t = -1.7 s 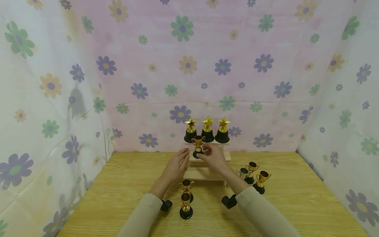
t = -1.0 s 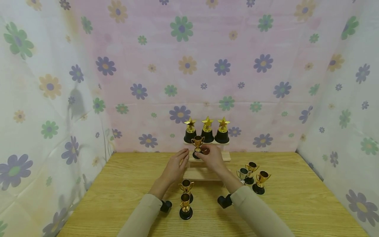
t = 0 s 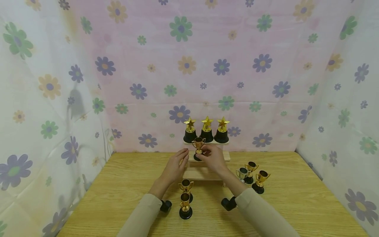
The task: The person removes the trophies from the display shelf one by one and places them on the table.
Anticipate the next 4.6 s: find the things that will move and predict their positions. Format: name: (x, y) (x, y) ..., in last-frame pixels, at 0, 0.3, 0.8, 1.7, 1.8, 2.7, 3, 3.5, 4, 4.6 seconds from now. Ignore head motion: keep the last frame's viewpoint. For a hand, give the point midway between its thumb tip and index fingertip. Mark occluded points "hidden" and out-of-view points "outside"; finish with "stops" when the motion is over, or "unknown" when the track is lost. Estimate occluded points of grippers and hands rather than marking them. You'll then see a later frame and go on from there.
small gold cup trophy: (199, 149) (201, 151) (203, 154) (205, 163) (205, 163) (203, 177) (202, 182) (199, 190) (198, 194) (198, 196)
right hand: (194, 153) (196, 155) (198, 159) (200, 167) (200, 168) (199, 182) (198, 187) (195, 195) (193, 199) (193, 200)

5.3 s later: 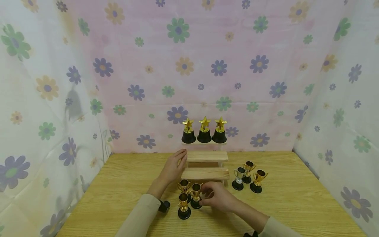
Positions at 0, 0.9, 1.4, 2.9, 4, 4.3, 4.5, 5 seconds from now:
right hand: (195, 198) (203, 182) (209, 168) (219, 134) stops

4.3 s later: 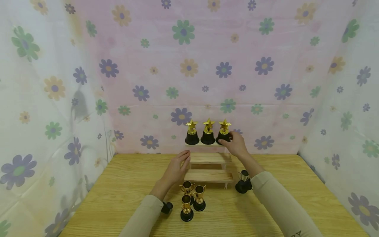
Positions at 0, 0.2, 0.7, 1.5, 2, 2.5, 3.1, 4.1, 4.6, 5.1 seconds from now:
gold star trophy: (224, 132) (224, 133) (226, 134) (228, 140) (226, 146) (224, 153) (221, 162) (220, 171) (220, 175) (220, 178)
right hand: (220, 136) (220, 136) (222, 136) (224, 143) (221, 152) (219, 160) (216, 167) (216, 173) (214, 178) (216, 179)

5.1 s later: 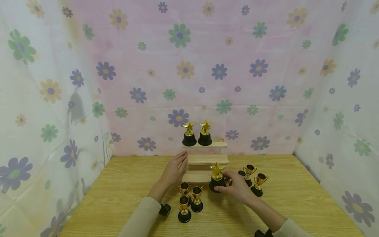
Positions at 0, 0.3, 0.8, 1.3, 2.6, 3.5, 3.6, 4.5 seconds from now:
gold star trophy: (217, 178) (217, 179) (216, 182) (215, 187) (213, 195) stops
right hand: (213, 180) (213, 181) (212, 185) (212, 193) (209, 200) (215, 193) (216, 192) (222, 164)

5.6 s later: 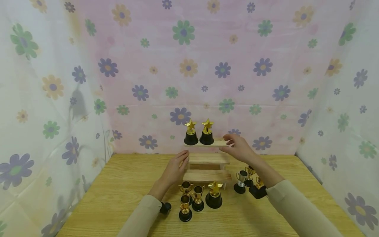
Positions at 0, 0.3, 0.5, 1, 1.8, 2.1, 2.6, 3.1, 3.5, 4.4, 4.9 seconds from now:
gold star trophy: (207, 132) (207, 132) (207, 132) (207, 132) (207, 132) (207, 132) (207, 132) (208, 132) (208, 133) (214, 137) (218, 141)
right hand: (217, 142) (214, 141) (212, 140) (208, 138) (203, 136) (203, 136) (202, 137) (203, 136) (205, 136) (209, 142) (213, 144)

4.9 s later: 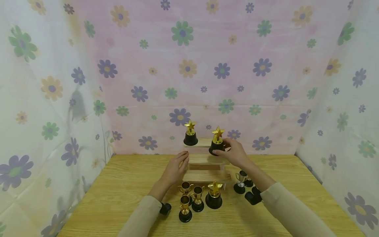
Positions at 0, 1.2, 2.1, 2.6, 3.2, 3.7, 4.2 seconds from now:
gold star trophy: (217, 142) (227, 149) (232, 158) (232, 167) (235, 175) (235, 183) (235, 191)
right hand: (212, 144) (221, 155) (226, 164) (227, 172) (230, 179) (231, 186) (231, 194)

